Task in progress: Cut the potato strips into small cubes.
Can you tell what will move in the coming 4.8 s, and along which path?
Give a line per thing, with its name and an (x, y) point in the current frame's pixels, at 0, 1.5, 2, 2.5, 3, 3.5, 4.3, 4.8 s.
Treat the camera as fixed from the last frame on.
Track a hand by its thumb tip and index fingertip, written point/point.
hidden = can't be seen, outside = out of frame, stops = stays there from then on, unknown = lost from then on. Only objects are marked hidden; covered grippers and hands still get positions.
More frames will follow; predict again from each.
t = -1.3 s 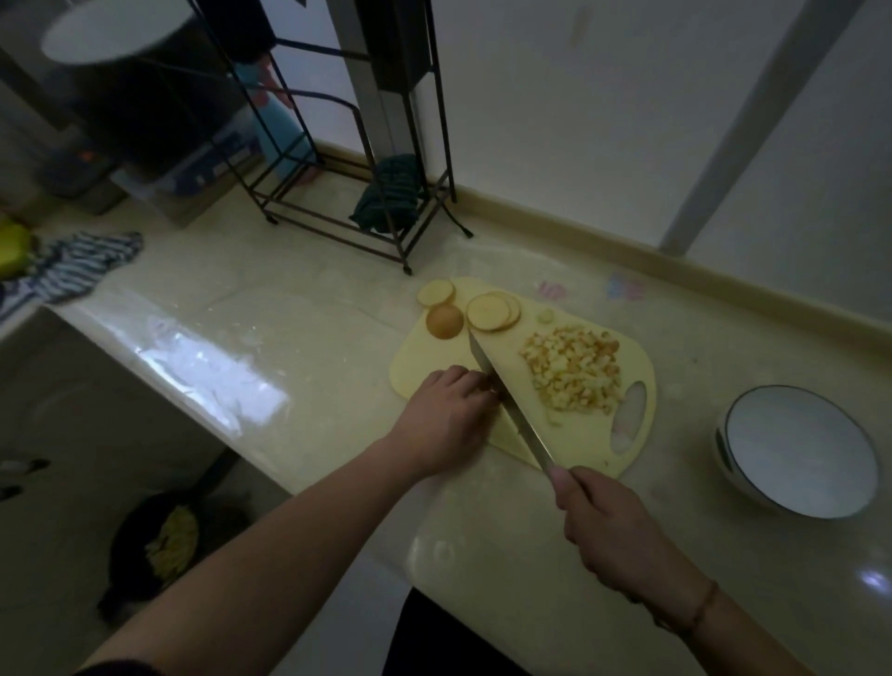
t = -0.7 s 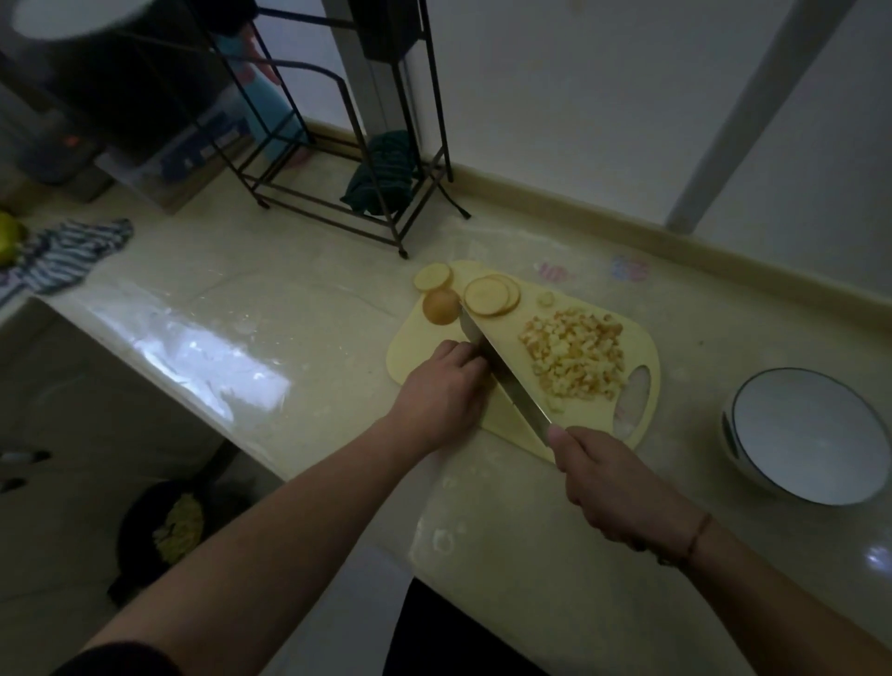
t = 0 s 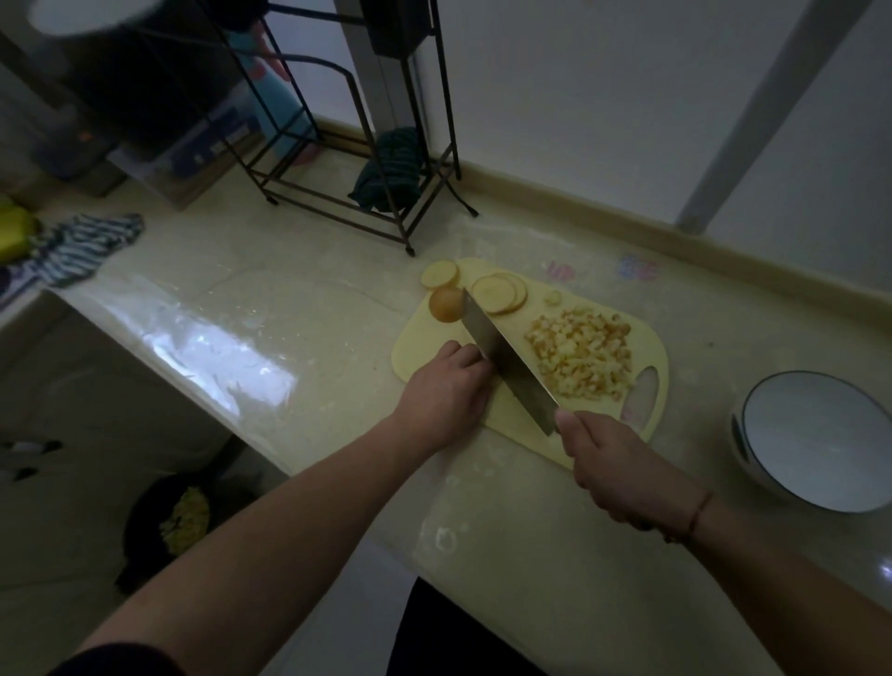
steel cleaver with dark handle: (520, 378) (534, 398) (532, 392) (542, 397) (542, 381) (525, 379) (522, 387) (525, 387)
right hand: (556, 403)/(571, 449) (572, 437)/(589, 485) (575, 426)/(591, 473) (587, 435)/(596, 480) (587, 408)/(599, 459) (569, 412)/(585, 465) (559, 417)/(577, 466) (567, 417)/(585, 469)

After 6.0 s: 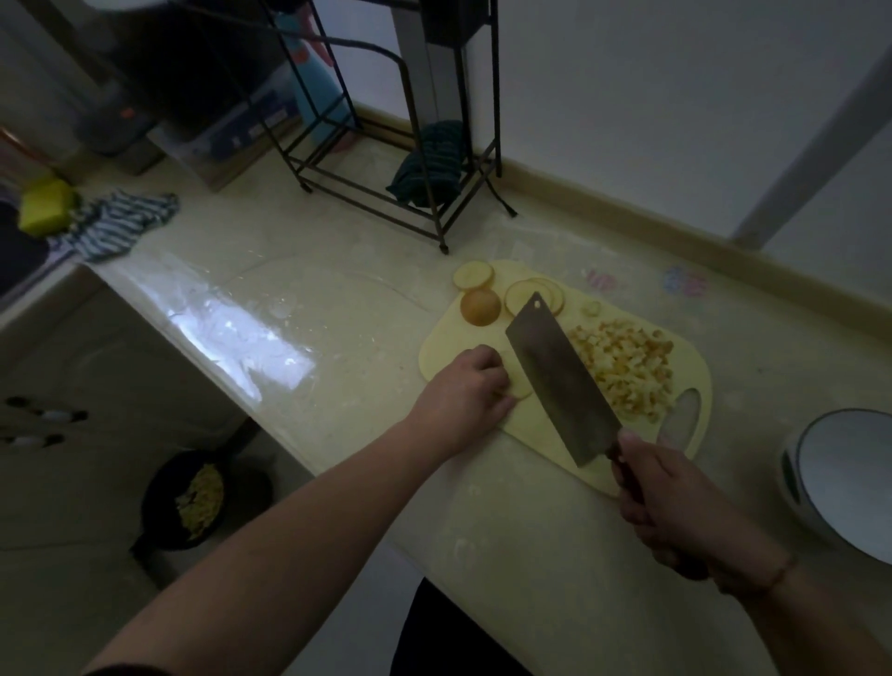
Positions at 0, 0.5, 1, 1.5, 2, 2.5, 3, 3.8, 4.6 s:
steel cleaver with dark handle: (571, 393) (595, 384) (577, 400) (545, 397) (546, 409) (529, 387) (539, 386) (540, 414) (536, 399)
left hand: (509, 398)/(500, 388) (509, 396)/(498, 366) (508, 400)/(498, 373) (513, 399)/(505, 391) (514, 398)/(510, 388) (517, 399)/(520, 389) (503, 399)/(507, 394) (510, 397)/(510, 392) (501, 396)/(498, 392)
right hand: (615, 422)/(620, 481) (642, 427)/(650, 485) (622, 445)/(630, 500) (580, 431)/(597, 483) (584, 456)/(601, 508) (560, 432)/(572, 477) (573, 422)/(587, 471) (587, 475)/(598, 519) (574, 440)/(588, 490)

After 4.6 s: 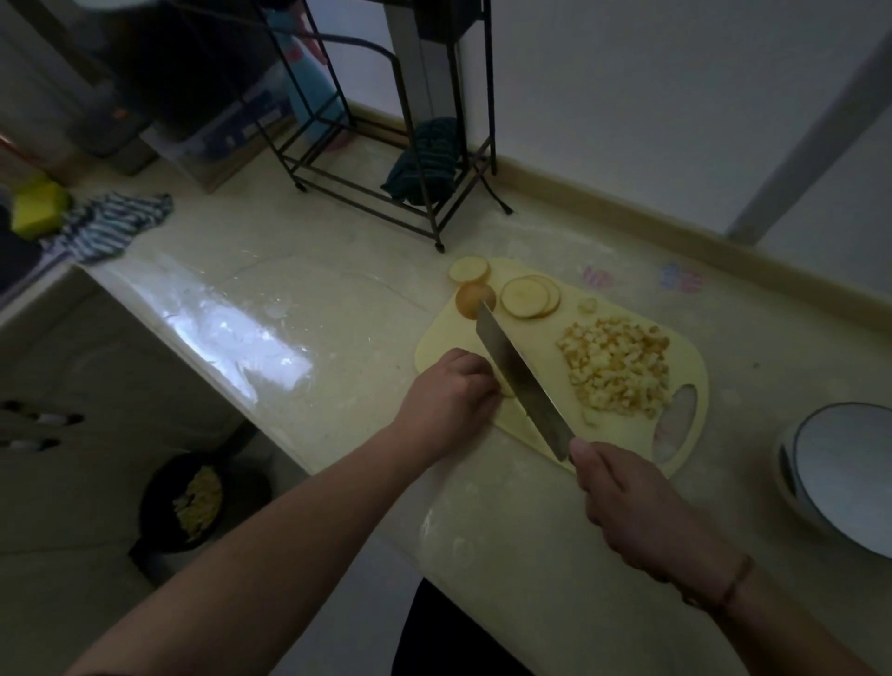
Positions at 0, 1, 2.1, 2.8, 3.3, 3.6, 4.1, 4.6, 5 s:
steel cleaver with dark handle: (532, 396) (524, 380) (507, 384) (568, 382) (570, 394) (568, 390) (568, 389) (569, 390) (559, 400)
round potato slice: (503, 383) (503, 383) (503, 383) (503, 383) (506, 371) (509, 370) (513, 376) (515, 374) (525, 382)
left hand: (498, 393)/(495, 390) (498, 390)/(497, 391) (490, 396)/(498, 391) (476, 388)/(480, 378) (488, 385)/(541, 352) (494, 385)/(548, 346) (493, 390)/(534, 353) (505, 388)/(512, 349) (534, 407)/(507, 362)
right hand: (570, 436)/(585, 487) (564, 405)/(578, 457) (535, 421)/(548, 466) (610, 431)/(616, 482) (593, 446)/(593, 497) (590, 438)/(589, 490) (590, 436)/(588, 488) (591, 434)/(588, 487) (587, 441)/(588, 493)

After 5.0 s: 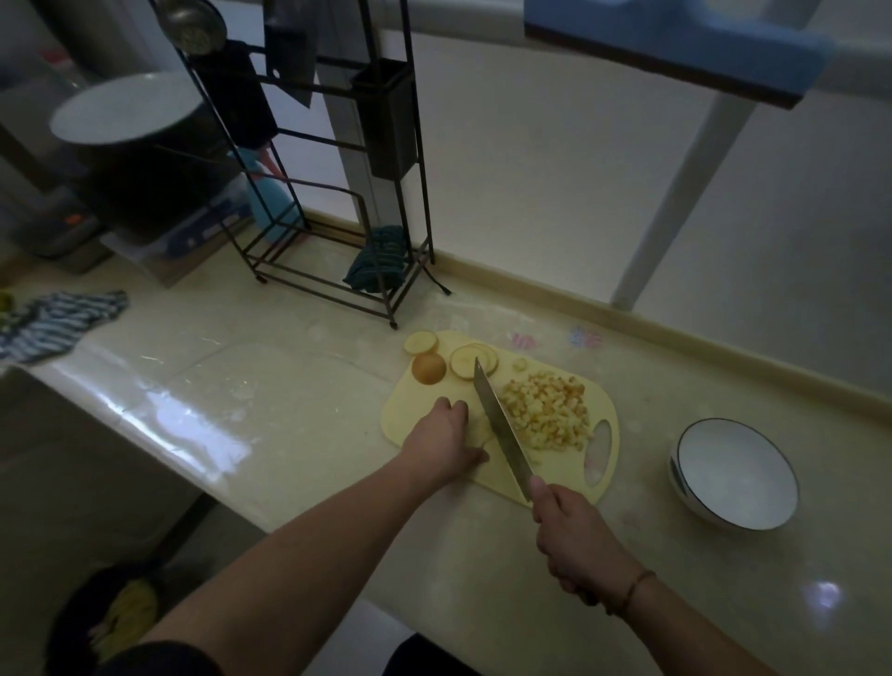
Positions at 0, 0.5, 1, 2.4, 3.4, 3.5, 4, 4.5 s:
left hand: (487, 453)/(461, 418) (486, 448)/(469, 418) (489, 441)/(466, 419) (477, 446)/(475, 439) (472, 444)/(469, 442) stops
right hand: (533, 472)/(539, 516) (546, 472)/(560, 515) (542, 463)/(558, 505) (559, 480)/(569, 515) (536, 462)/(550, 500) (537, 467)/(550, 505) (533, 468)/(543, 502) (539, 447)/(550, 491)

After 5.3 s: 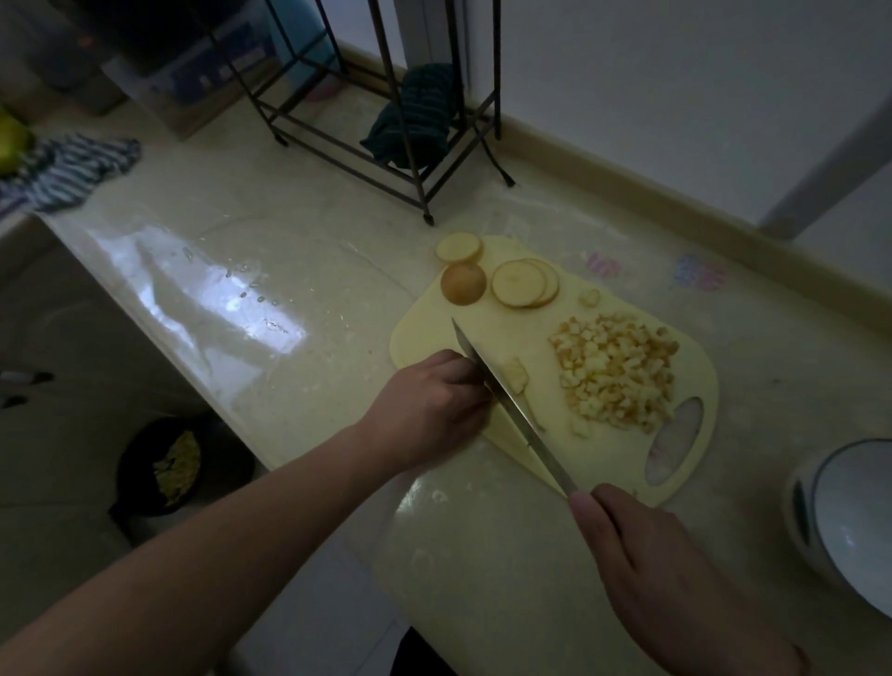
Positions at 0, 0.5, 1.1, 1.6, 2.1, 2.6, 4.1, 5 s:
steel cleaver with dark handle: (524, 424) (529, 386) (505, 407) (494, 394) (511, 383) (489, 402) (524, 390) (650, 369)
left hand: (487, 401)/(490, 393) (486, 401)/(487, 396) (480, 403)/(478, 400) (480, 403)/(479, 401) (483, 397)/(471, 403) (466, 405)/(462, 406) (466, 404)/(462, 399) (517, 314)/(536, 253)
right hand: (586, 502)/(594, 540) (585, 424)/(590, 485) (551, 467)/(566, 516) (539, 453)/(549, 494) (555, 431)/(565, 485) (540, 464)/(558, 513) (577, 429)/(587, 490) (683, 425)/(678, 514)

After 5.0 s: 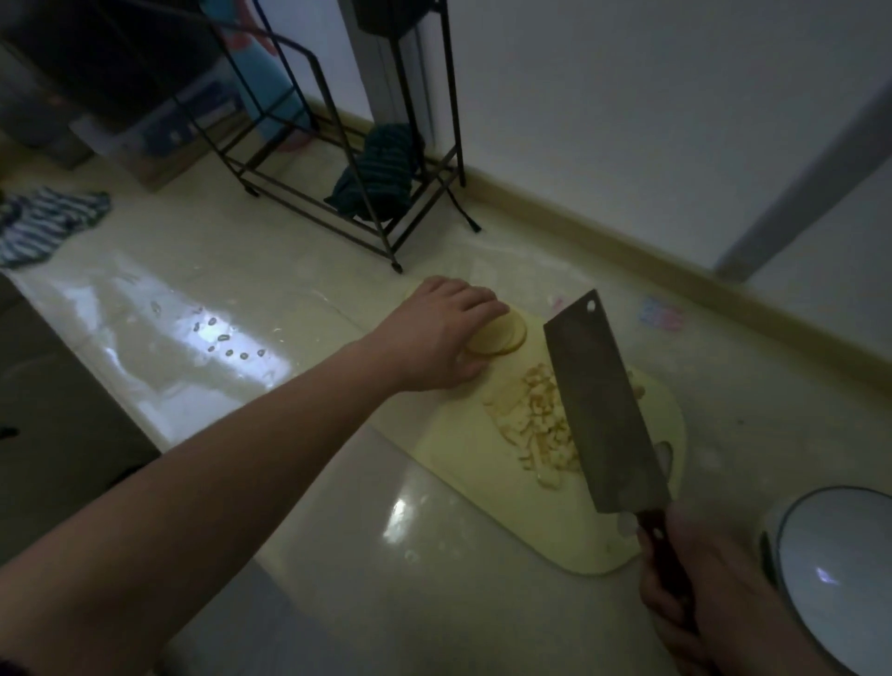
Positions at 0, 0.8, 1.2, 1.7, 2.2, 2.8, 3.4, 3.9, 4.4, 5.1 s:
steel cleaver with dark handle: (610, 425) (579, 439) (519, 479) (526, 456) (500, 468) (506, 506) (506, 445) (487, 479) (505, 510) (494, 469)
round potato slice: (489, 332) (474, 331) (413, 392) (445, 427) hidden hidden hidden (468, 469) (468, 469) hidden
left hand: (485, 363)/(501, 302) (486, 359)/(489, 301) (433, 422)/(425, 365) (476, 450)/(444, 390) (475, 479)/(466, 439) (475, 467)/(469, 454) (472, 472)/(468, 456) (462, 477)/(458, 464) (462, 476)/(461, 467) (463, 475)/(466, 461)
right hand: (643, 486)/(645, 577) (624, 516)/(608, 587) (564, 549)/(569, 611) (573, 517)/(570, 569) (539, 539)/(556, 591) (597, 628)/(556, 577) (565, 494)/(572, 559) (542, 562)/(560, 596) (582, 604)/(574, 602) (546, 522)/(563, 581)

